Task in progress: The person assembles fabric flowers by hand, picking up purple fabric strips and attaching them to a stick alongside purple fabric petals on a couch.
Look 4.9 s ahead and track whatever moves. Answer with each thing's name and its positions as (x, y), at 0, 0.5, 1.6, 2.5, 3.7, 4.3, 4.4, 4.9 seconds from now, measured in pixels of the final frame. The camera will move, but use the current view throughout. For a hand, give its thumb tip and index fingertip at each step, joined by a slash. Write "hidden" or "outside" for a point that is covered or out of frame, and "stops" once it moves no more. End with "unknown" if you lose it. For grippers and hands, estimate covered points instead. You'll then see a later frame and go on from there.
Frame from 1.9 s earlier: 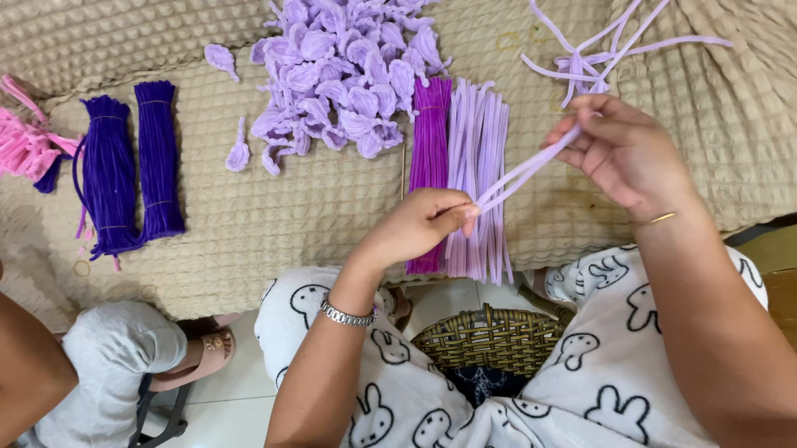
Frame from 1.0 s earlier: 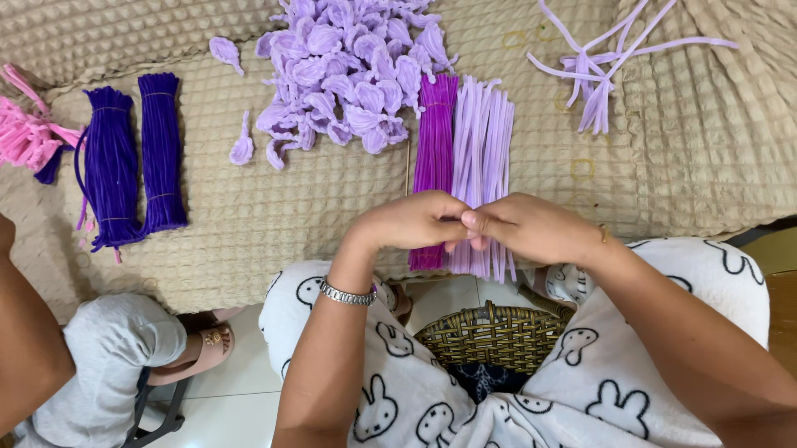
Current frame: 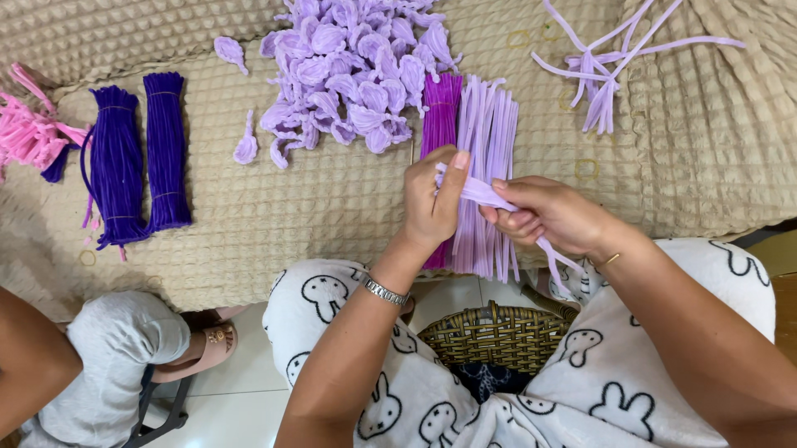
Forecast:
tied lavender pipe cleaner bunch: (486, 194) (485, 192) (486, 198) (512, 171) (512, 197) (502, 171) (501, 170) (508, 169)
left hand: (464, 158)/(466, 192) (453, 152)/(452, 194) (456, 160)/(452, 202) (496, 175)/(497, 164) (509, 198)/(516, 219) (496, 179)/(490, 176) (494, 180)/(488, 176) (508, 180)/(507, 185)
right hand: (495, 181)/(494, 223) (492, 189)/(495, 222) (491, 204)/(493, 230) (515, 179)/(501, 190) (528, 176)/(514, 182) (510, 171)/(520, 167) (509, 169)/(516, 167) (508, 168)/(517, 158)

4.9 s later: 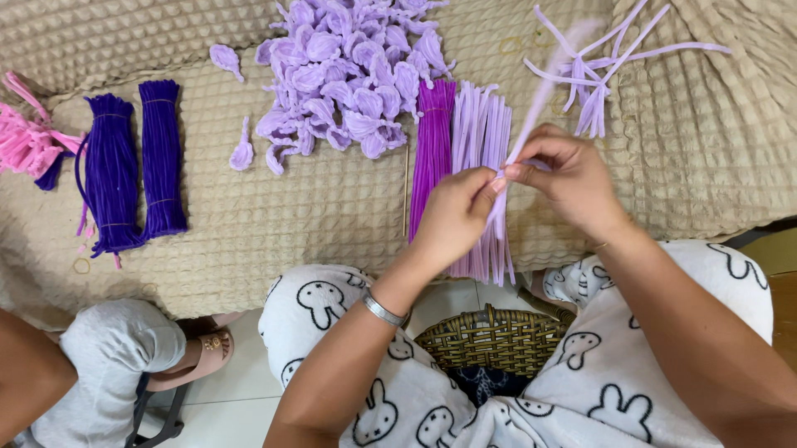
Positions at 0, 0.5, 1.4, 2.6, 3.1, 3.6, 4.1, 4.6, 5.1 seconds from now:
tied lavender pipe cleaner bunch: (502, 174) (492, 172) (533, 156) (669, 31) stops
small bunch of lavender pipe cleaners: hidden hidden hidden hidden (501, 144) (499, 165) (520, 163) (512, 161) (458, 162)
left hand: (502, 184)/(501, 190) (491, 188)/(495, 185) (510, 185)/(519, 174) unknown
right hand: (502, 173)/(511, 163) (503, 180)/(511, 147) (545, 148)/(541, 146) (493, 177)/(511, 155) (489, 166)/(492, 155) (489, 174)/(484, 175) (515, 158)/(522, 147) (515, 155)/(504, 165) (545, 155)/(531, 146)

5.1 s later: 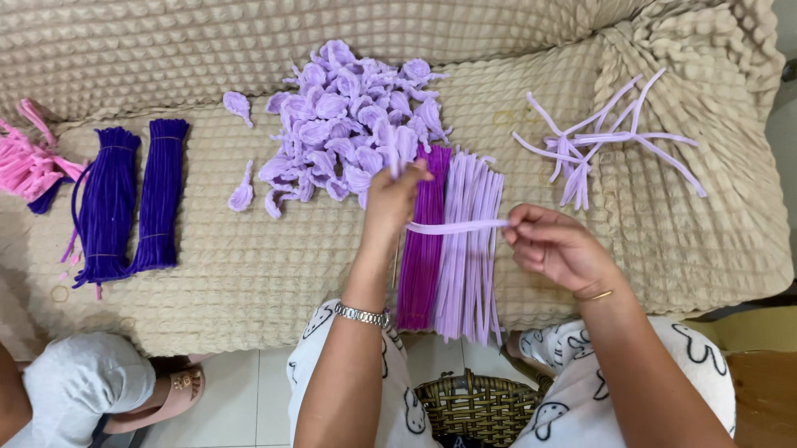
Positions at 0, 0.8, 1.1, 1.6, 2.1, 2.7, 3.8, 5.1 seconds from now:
small bunch of lavender pipe cleaners: (442, 229) (480, 265) (479, 267) (479, 271) (481, 274) (480, 281) (485, 268) (491, 244)
left hand: (420, 163)/(429, 178) (506, 237)/(503, 235) (509, 238)/(507, 233) (507, 250)/(503, 247) (506, 257)/(504, 253) (504, 229)/(503, 247) (497, 231)/(500, 216) (495, 224)/(502, 223)
right hand: (523, 229)/(510, 220) (523, 213)/(524, 196) (527, 209)/(525, 197) (531, 207)/(529, 175) (528, 207)/(522, 193) (513, 214)/(510, 200) (510, 218)/(508, 214) (508, 229)/(513, 216)

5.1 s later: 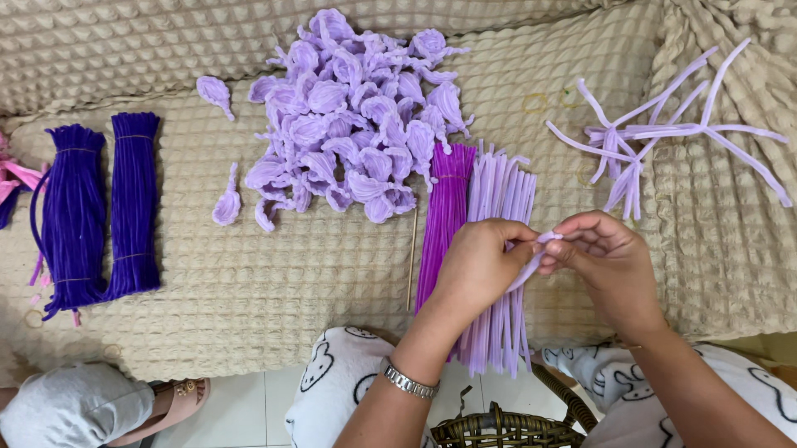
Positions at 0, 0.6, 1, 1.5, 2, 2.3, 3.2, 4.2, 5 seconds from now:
small bunch of lavender pipe cleaners: (528, 268) (519, 279) (513, 286) (579, 221) (627, 267) (595, 282) (559, 240) (543, 238) (548, 250)
left hand: (534, 244)/(542, 242) (524, 243)/(534, 234) (518, 255)/(528, 253) (549, 243)/(537, 248) (564, 332)/(625, 316) (602, 342)/(608, 350) (557, 257)/(570, 235) (542, 242)/(548, 239) (548, 257)/(555, 251)
right hand: (549, 250)/(556, 235) (539, 237)/(539, 227) (524, 244)/(526, 237) (631, 189)/(633, 190) (631, 229)/(650, 202) (571, 234)/(574, 224) (573, 234)/(570, 224) (563, 242)/(558, 226) (552, 247)/(540, 236)

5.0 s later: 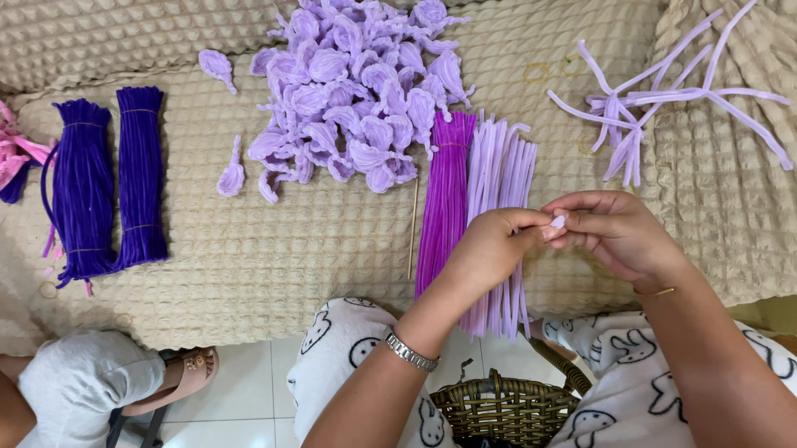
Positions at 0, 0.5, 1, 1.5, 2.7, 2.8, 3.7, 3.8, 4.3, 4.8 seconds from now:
small bunch of lavender pipe cleaners: (557, 223) (543, 223) (539, 222) (551, 225) (530, 187) (528, 189) (525, 187) (524, 187) (531, 208) (532, 208)
left hand: (557, 230)/(564, 223) (529, 227)/(553, 235) (537, 222)/(532, 248) (554, 221)/(552, 250) (517, 189)/(514, 151) (529, 188)/(530, 152) (534, 186)/(525, 183) (531, 188)/(523, 185) (539, 199)/(531, 197) (539, 197)/(531, 190)
right hand: (561, 220)/(548, 210) (550, 217)/(544, 208) (547, 219)/(539, 210) (565, 233)/(542, 208) (541, 213)/(536, 216) (522, 224)/(511, 228) (537, 217)/(541, 218) (534, 218)/(536, 215) (546, 210)/(523, 230) (551, 215)/(525, 251)

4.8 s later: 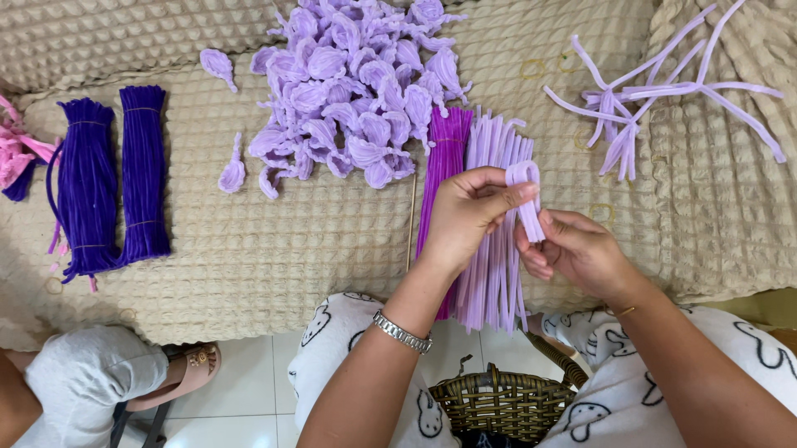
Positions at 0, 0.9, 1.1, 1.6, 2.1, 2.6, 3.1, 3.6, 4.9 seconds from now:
small bunch of lavender pipe cleaners: (526, 202) (539, 200) (525, 194) (465, 155) (485, 165) (501, 179) (490, 176) (495, 184) (481, 182)
single lavender pipe cleaner: hidden hidden hidden hidden (491, 206) (536, 190) (501, 225) (574, 230) (532, 215)
left hand: (532, 189)/(525, 183) (552, 203)/(566, 185) (535, 185)/(548, 171) (468, 155)/(487, 168) (486, 162)/(503, 182) (500, 177)/(512, 187) (507, 180)/(494, 200) (489, 167)/(502, 203) (501, 179)/(489, 193)
right hand: (544, 208)/(520, 244) (540, 217)/(541, 261) (522, 223)/(518, 258) (511, 215)/(508, 216) (487, 224)/(488, 218) (536, 190)/(517, 186) (512, 212)/(497, 184) (594, 163)/(573, 185) (523, 215)/(509, 200)

